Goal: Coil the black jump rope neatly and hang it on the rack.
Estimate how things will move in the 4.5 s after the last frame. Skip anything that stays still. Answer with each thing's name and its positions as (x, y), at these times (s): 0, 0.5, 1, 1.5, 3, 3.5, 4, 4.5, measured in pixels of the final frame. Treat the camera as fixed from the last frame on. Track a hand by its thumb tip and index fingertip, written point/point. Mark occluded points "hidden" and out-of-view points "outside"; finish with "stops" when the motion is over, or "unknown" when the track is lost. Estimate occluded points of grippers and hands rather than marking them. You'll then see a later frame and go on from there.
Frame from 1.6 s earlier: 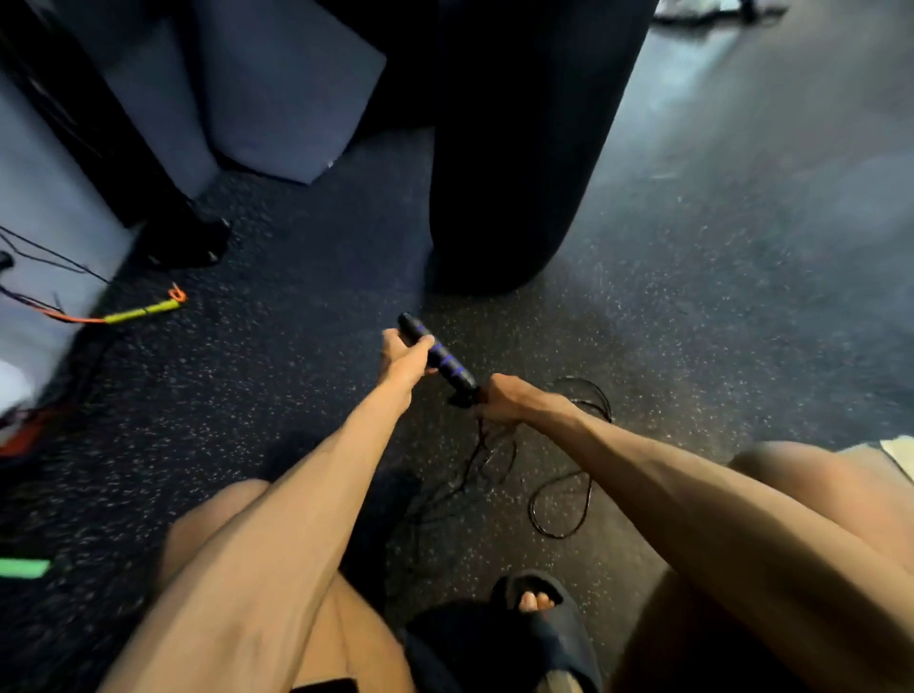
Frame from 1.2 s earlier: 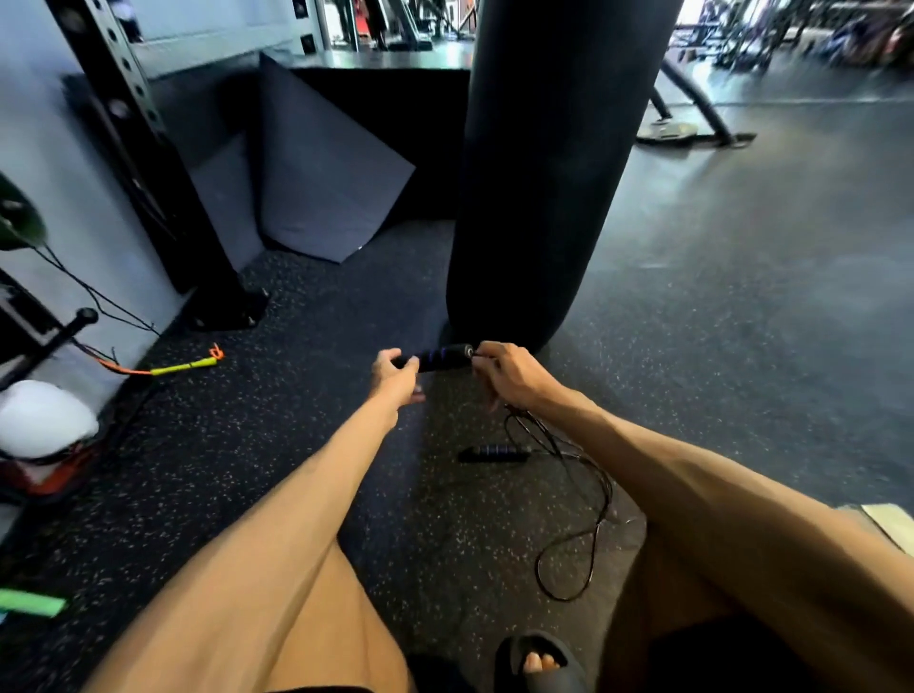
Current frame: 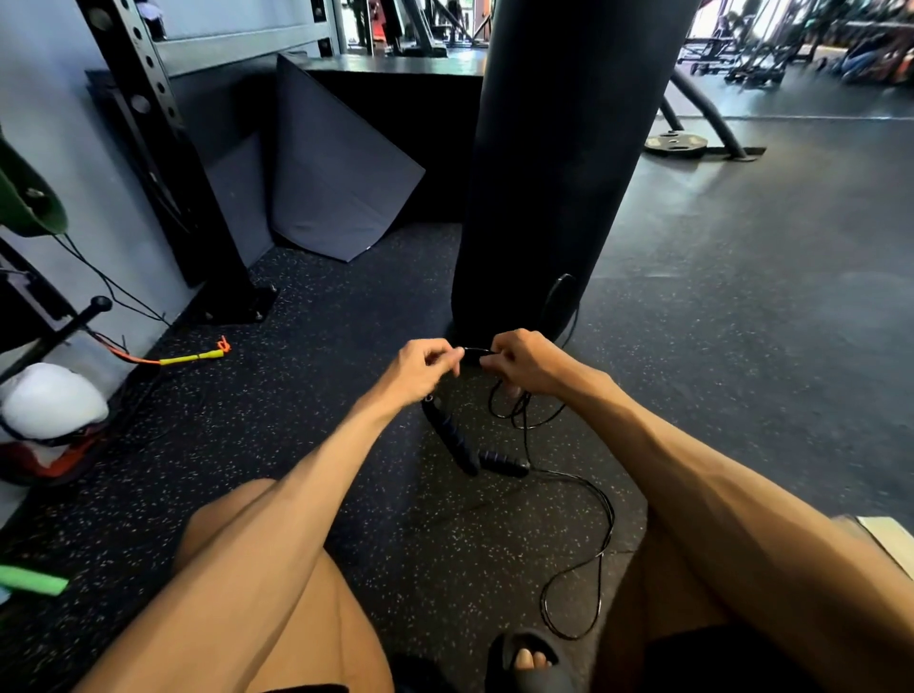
black jump rope: (514, 414) (554, 429) (487, 412) (503, 411) (491, 394) (531, 425) (480, 373) (470, 369)
left hand: (456, 349)/(450, 373) (353, 322)/(365, 342) (461, 339)/(457, 366) (425, 306)/(440, 312) (426, 299)/(441, 302) (421, 307)/(433, 325) (472, 333)/(480, 360) (420, 300)/(435, 301)
right hand: (488, 359)/(500, 371) (575, 391)/(576, 393) (491, 364)/(494, 366) (481, 385)/(490, 404) (486, 369)/(491, 384) (467, 362)/(470, 371) (487, 316)/(496, 333) (481, 372)/(485, 380)

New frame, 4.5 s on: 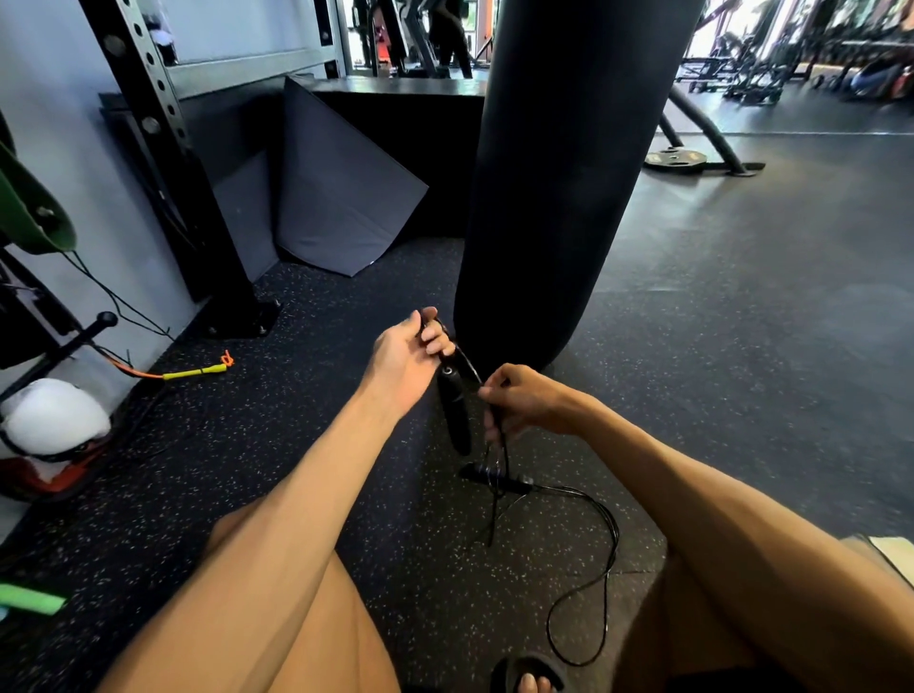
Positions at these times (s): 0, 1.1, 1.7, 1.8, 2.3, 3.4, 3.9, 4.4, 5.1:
black jump rope: (471, 386) (470, 379) (424, 381) (425, 379) (468, 395) (432, 384) (473, 390) (458, 358) (448, 374)
left hand: (421, 317)/(436, 318) (448, 325)/(451, 344) (401, 310)/(416, 321) (422, 316)/(430, 334) (471, 355)/(479, 386) (413, 316)/(428, 327) (479, 337)/(476, 382) (422, 305)/(438, 318) (441, 331)/(452, 356)
right hand: (482, 389)/(486, 397) (498, 354)/(503, 366) (465, 398)/(469, 402) (463, 382)/(464, 388) (483, 340)/(488, 349) (472, 399)/(478, 407) (487, 335)/(491, 345) (490, 397)/(499, 413) (474, 353)/(474, 373)

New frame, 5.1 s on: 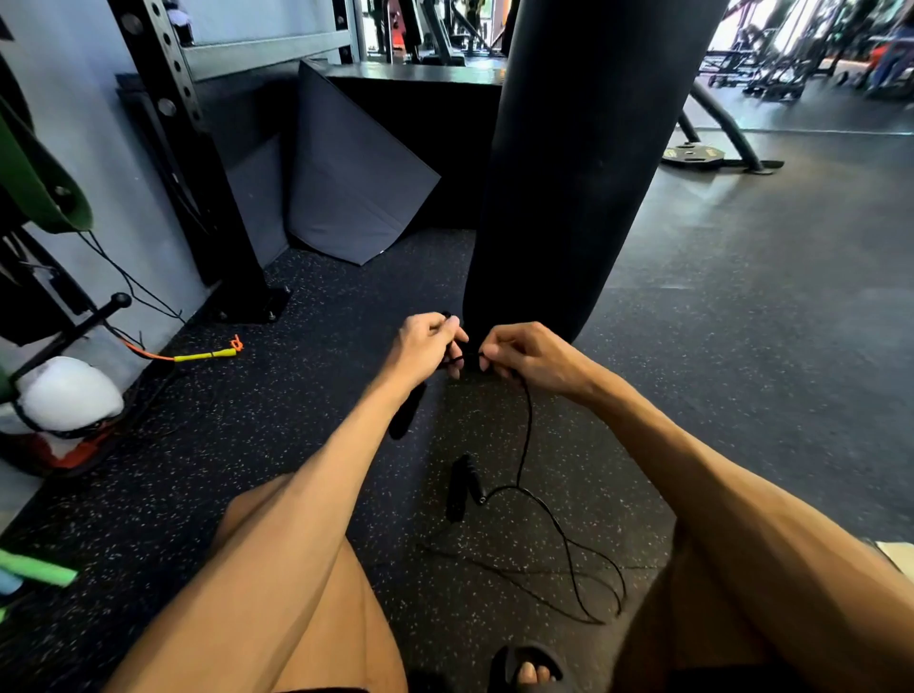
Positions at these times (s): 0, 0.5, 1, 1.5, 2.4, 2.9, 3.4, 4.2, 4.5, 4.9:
black jump rope: (460, 364) (488, 377) (447, 361) (472, 367) (444, 356) (469, 365) (490, 379) (448, 367) (464, 379) (490, 381)
left hand: (454, 321)/(464, 346) (487, 324)/(487, 355) (421, 296)/(446, 303) (473, 323)/(475, 359) (415, 291)/(439, 298) (464, 331)/(473, 360) (486, 323)/(483, 354) (440, 307)/(446, 328) (474, 331)/(484, 369) (495, 332)/(487, 362)
right hand: (487, 343)/(486, 363) (506, 322)/(518, 343) (494, 420)/(500, 426) (496, 329)/(493, 344) (491, 415)/(506, 440) (490, 341)/(491, 361) (506, 325)/(519, 343) (481, 379)/(487, 388) (497, 336)/(497, 352) (504, 329)/(516, 342)

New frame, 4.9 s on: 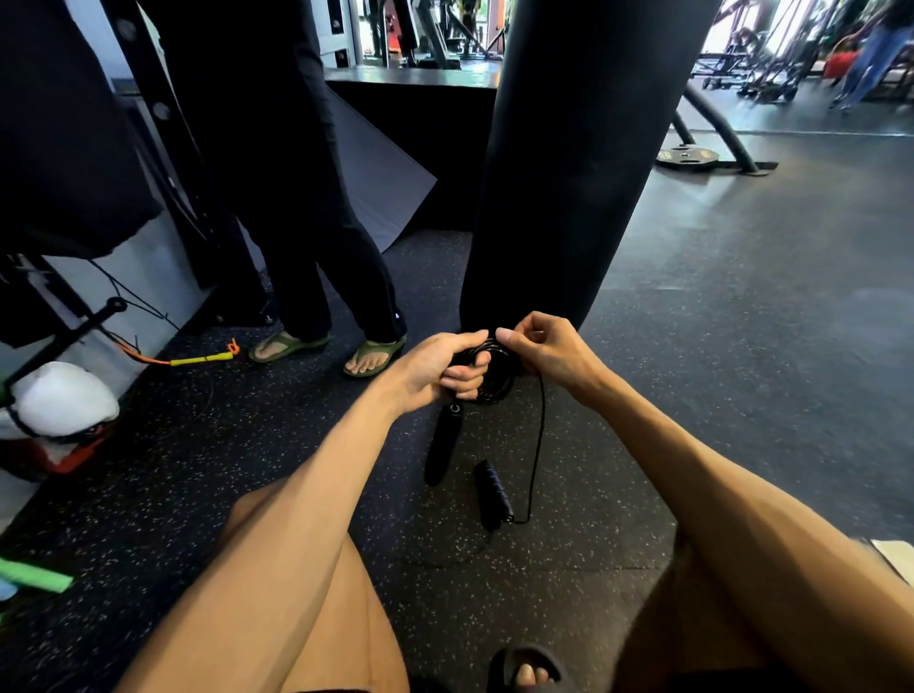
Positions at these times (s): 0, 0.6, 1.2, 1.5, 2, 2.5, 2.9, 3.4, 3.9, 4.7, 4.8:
black jump rope: (486, 383) (437, 362) (438, 378) (466, 378) (486, 391) (473, 367) (424, 338) (448, 371) (454, 354) (446, 385) (451, 399)
left hand: (490, 334)/(481, 365) (418, 300)/(439, 305) (438, 314)/(446, 331) (475, 337)/(473, 386) (486, 339)/(470, 373) (456, 298)/(475, 333) (410, 282)/(428, 305) (452, 321)/(436, 350) (437, 290)/(451, 319) (450, 352)/(447, 388) (457, 350)/(453, 395)
right hand: (498, 331)/(511, 344) (488, 420)/(489, 428) (480, 397)/(484, 418) (482, 355)/(486, 380) (485, 339)/(508, 358) (484, 385)/(478, 405) (464, 424)/(469, 424) (468, 381)/(468, 340) (469, 462)/(462, 475) (474, 367)/(477, 377) (479, 358)/(481, 368)

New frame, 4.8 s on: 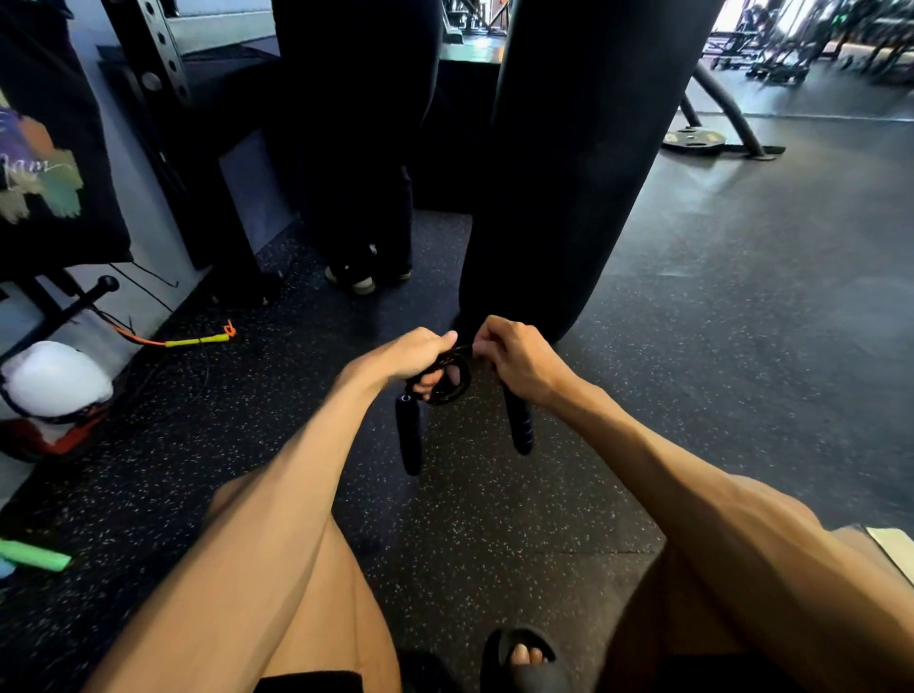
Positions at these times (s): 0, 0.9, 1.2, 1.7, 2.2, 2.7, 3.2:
black jump rope: (450, 383) (339, 382) (270, 407) (117, 465) outside outside outside
left hand: (456, 334)/(451, 379) (315, 337)/(323, 365) (244, 359)/(264, 385) (69, 442)/(81, 447) outside outside outside
right hand: (478, 342)/(481, 352) (333, 352)/(338, 353) (272, 375)/(278, 378) (109, 432)/(110, 431) outside outside outside

